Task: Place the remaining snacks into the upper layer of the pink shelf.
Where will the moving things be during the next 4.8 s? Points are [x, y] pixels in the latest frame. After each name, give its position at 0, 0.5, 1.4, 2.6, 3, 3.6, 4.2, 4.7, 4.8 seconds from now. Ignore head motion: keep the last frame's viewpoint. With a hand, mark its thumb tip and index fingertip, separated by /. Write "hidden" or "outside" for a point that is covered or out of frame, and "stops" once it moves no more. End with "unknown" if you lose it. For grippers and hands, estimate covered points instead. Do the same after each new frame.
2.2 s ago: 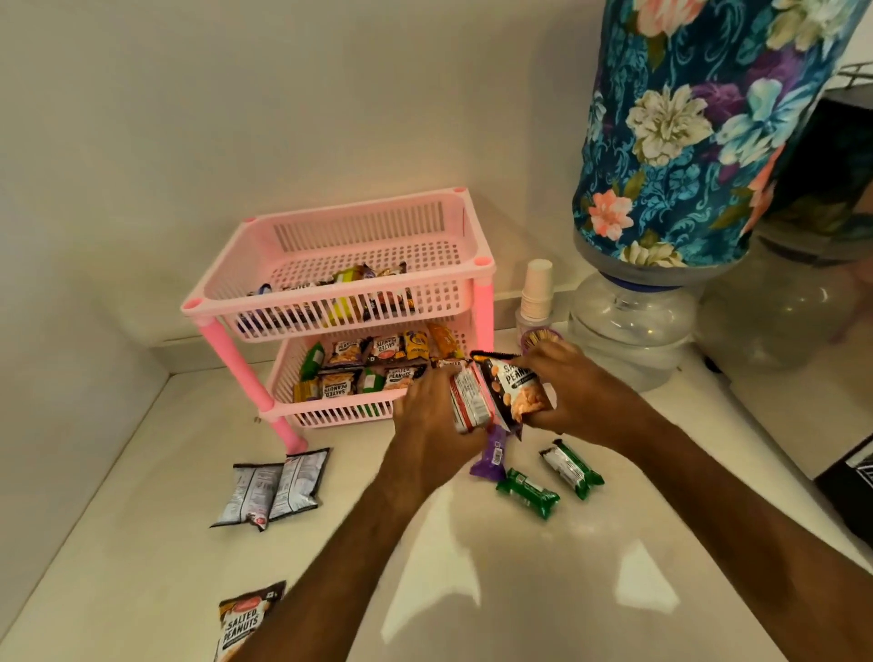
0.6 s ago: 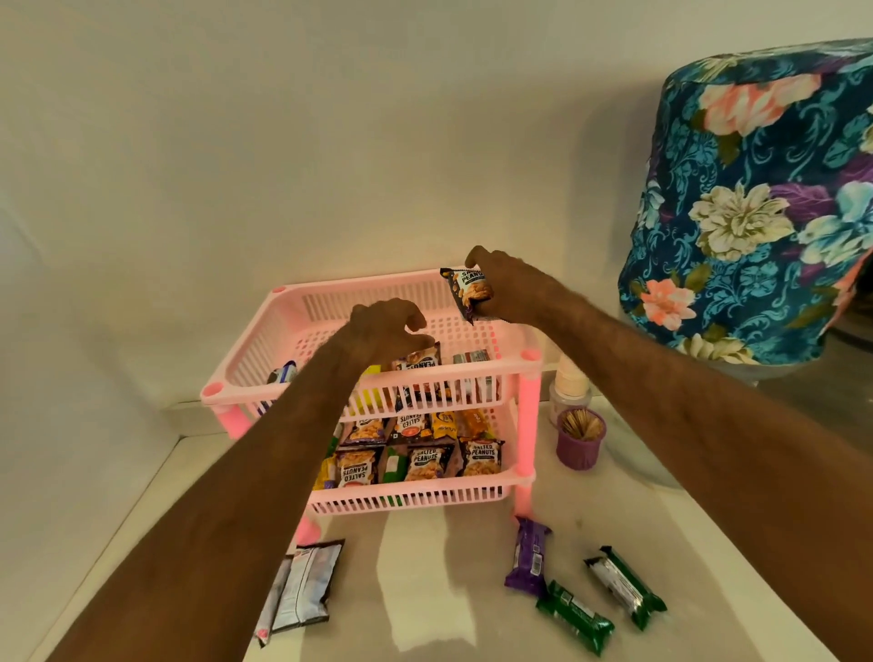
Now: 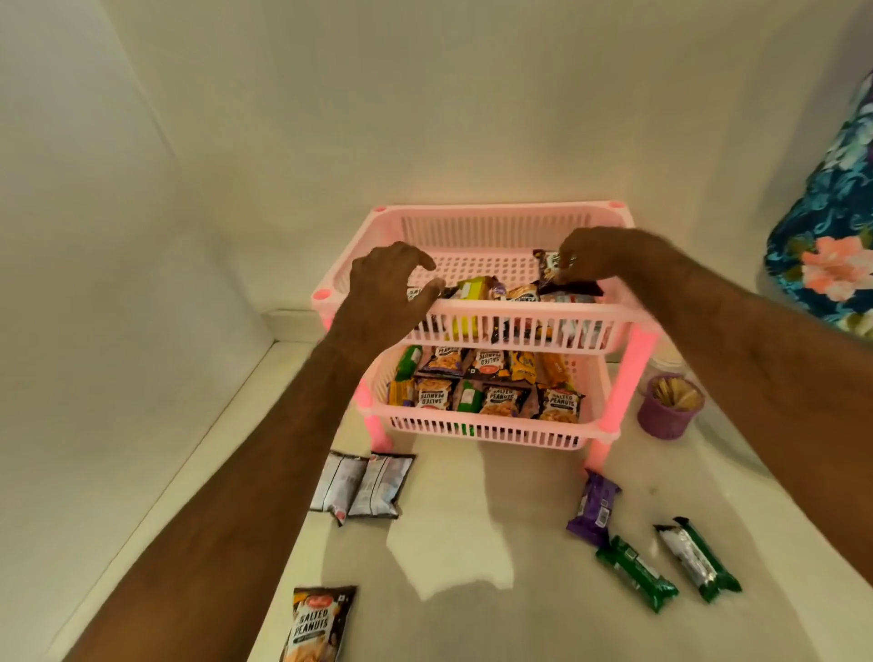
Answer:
dark salted peanuts packet: [557, 270] [580, 267] stops
silver-white snack packet: [337, 485] [337, 485] [335, 476] [342, 424] [370, 258] [451, 228] [463, 252] [447, 258] [445, 260]
silver-white snack packet: [382, 485] [382, 485] [381, 475] [406, 436] [451, 292] [494, 231] [486, 256] stops
left hand: [438, 282]/[430, 269] [349, 373]/[334, 353] [343, 498]/[333, 478] [358, 447]/[334, 400] [381, 286]/[349, 235] [455, 249]/[435, 222] [455, 246]/[438, 231] [420, 235]/[435, 229] [405, 223]/[417, 218]
right hand: [554, 281]/[566, 272] [464, 310]/[466, 296] [362, 502]/[367, 477] [391, 447]/[414, 403] [437, 301]/[465, 259] [486, 233]/[515, 209] [488, 250]/[499, 230] [477, 237]/[483, 229] [468, 229]/[474, 226]

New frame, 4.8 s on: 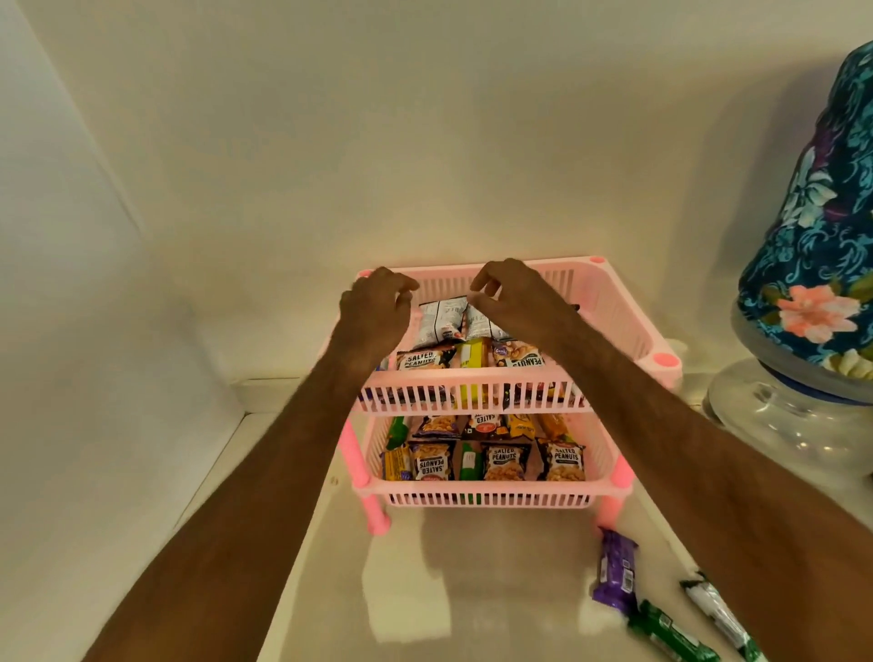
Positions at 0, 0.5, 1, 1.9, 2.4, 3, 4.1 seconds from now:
dark salted peanuts packet: outside outside outside outside [370, 444] [381, 308] [390, 330]
left hand: [403, 292]/[414, 286] [363, 519]/[359, 501] outside [351, 625]/[330, 603] [333, 415]/[344, 409] [358, 416]/[326, 357] [360, 418]/[327, 359]
right hand: [470, 296]/[475, 292] [399, 522]/[401, 510] outside outside/[362, 588] [387, 473]/[397, 392] [383, 329]/[394, 293] [370, 314]/[369, 307]

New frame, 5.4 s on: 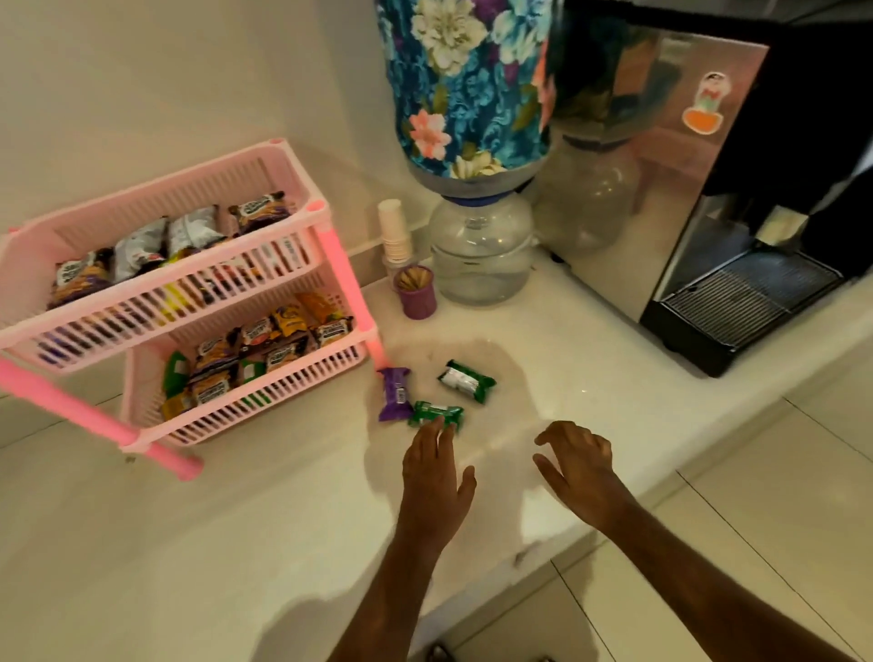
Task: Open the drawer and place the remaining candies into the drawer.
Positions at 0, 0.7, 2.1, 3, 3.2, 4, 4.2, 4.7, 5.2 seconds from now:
green candy pack: [436, 414] [436, 414] [436, 414] [436, 414] [441, 413] [475, 437] [515, 454] [659, 525] [675, 556]
green and silver candy pack: [467, 381] [467, 381] [467, 381] [467, 381] [467, 381] [488, 421] [529, 437] [676, 509] [684, 543]
white drawer: [580, 530] [617, 497] [667, 555] [708, 569] stops
left hand: [472, 465]/[450, 425] [572, 468]/[554, 427] [573, 474]/[555, 432] [478, 427]/[451, 399] [463, 421]/[419, 401] [484, 454]/[459, 407] [524, 478]/[503, 422] [679, 558]/[646, 485] [693, 582]/[663, 525]
right hand: [540, 456]/[539, 445] [645, 480]/[643, 473] [788, 640]/[763, 642] [547, 431]/[560, 402] [486, 388]/[497, 364] [490, 420]/[496, 411] [531, 439]/[536, 430] [685, 514]/[689, 508] [687, 547]/[693, 542]

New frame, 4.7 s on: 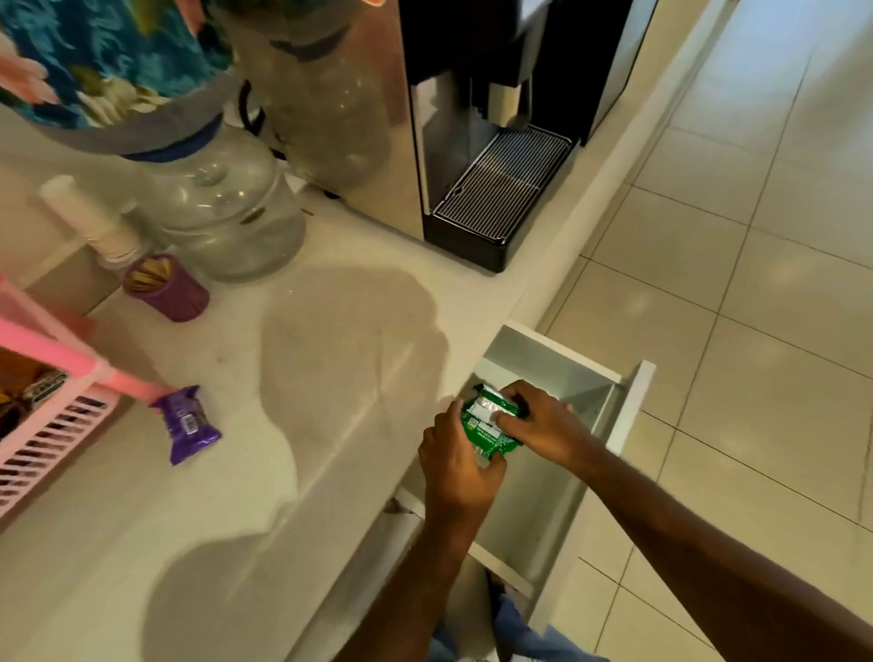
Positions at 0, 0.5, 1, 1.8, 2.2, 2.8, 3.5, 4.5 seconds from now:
green candy pack: [484, 433] [517, 438] [511, 433] [489, 430] stops
green and silver candy pack: [494, 411] [520, 425] [510, 422] [501, 420] stops
purple candy pack: [186, 423] [186, 423] [186, 423] [186, 423] [186, 423] [176, 414] [311, 385] [514, 371]
left hand: [505, 455]/[462, 403] [532, 455]/[500, 419] [523, 450]/[492, 419] [499, 425]/[480, 390] [282, 415]/[245, 400] [200, 419]/[172, 426] [337, 401]/[353, 390] [423, 390]/[398, 356]
right hand: [499, 414]/[503, 405] [522, 428]/[527, 420] [510, 422]/[520, 417] [483, 390]/[484, 395] [364, 413]/[366, 393] [296, 437]/[301, 418] [335, 391]/[332, 399] [520, 401]/[533, 388]

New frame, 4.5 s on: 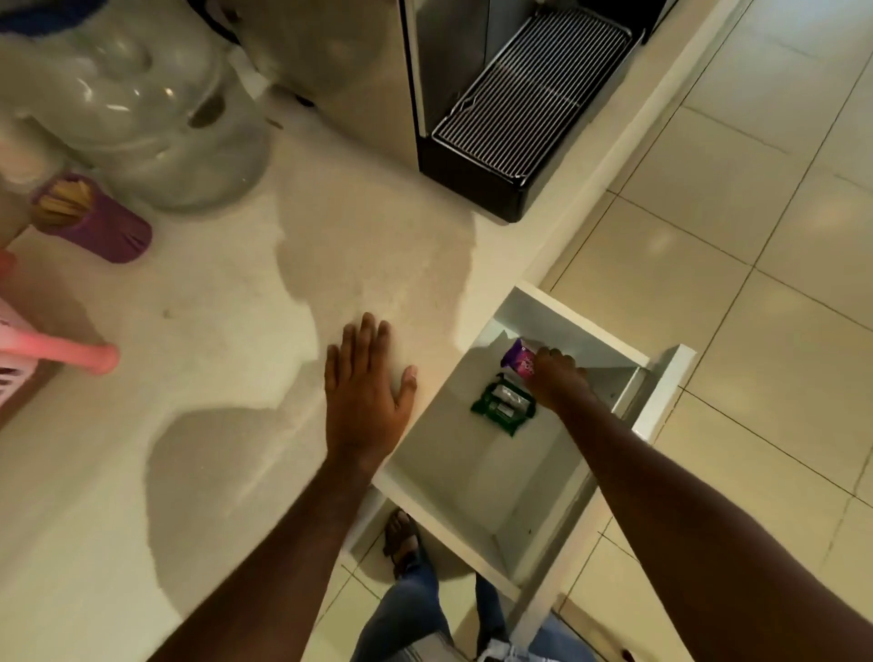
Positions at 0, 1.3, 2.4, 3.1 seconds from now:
purple candy pack: [520, 359] [547, 501] stops
white drawer: [516, 457] [516, 457] [510, 462] [478, 427]
left hand: [407, 368]/[378, 324] [406, 372]/[380, 330] [400, 404]/[381, 359] [401, 404]/[383, 357]
right hand: [523, 377]/[540, 361] [584, 396]/[587, 374] [623, 427]/[611, 414] [545, 385]/[535, 377]

